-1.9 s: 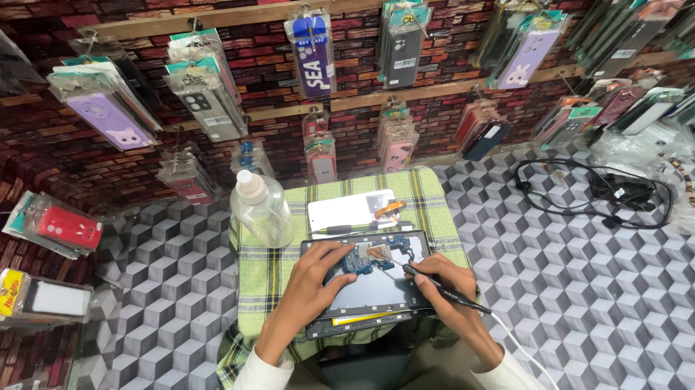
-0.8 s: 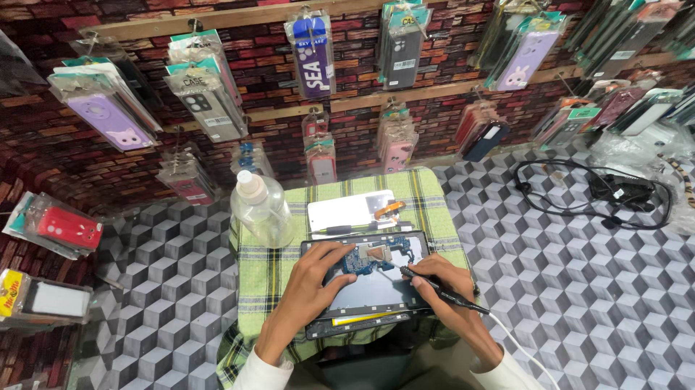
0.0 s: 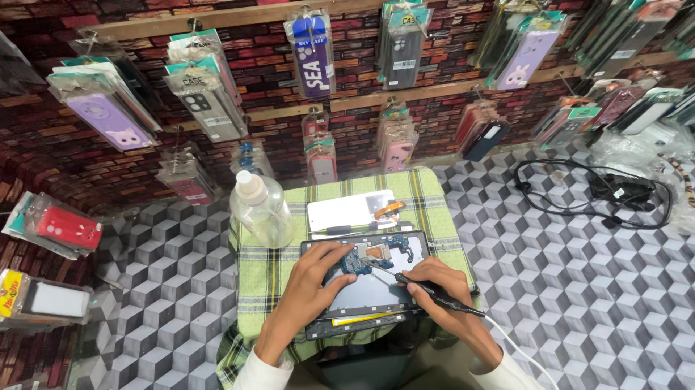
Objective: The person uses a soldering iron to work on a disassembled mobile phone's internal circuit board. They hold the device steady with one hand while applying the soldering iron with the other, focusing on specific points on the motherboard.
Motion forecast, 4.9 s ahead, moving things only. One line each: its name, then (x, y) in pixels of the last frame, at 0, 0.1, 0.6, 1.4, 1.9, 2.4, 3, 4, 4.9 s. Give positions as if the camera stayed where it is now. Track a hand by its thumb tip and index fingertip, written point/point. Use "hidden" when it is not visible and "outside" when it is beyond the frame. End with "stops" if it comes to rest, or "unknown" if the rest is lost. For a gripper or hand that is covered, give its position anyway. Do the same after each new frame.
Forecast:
black soldering iron with white cord: (434, 295) (434, 294) (434, 294) (426, 300) stops
left hand: (354, 280)/(351, 247) (354, 280)/(351, 247) (354, 280)/(351, 247) (354, 279)/(350, 245) (355, 280)/(349, 233) (355, 281)/(346, 227) stops
right hand: (411, 286)/(407, 275) (411, 286)/(407, 276) (411, 287)/(407, 276) (404, 288)/(402, 276) (401, 288)/(401, 275) (399, 289)/(399, 275) (398, 288)/(397, 275) (397, 288)/(395, 271) (403, 289)/(401, 276)

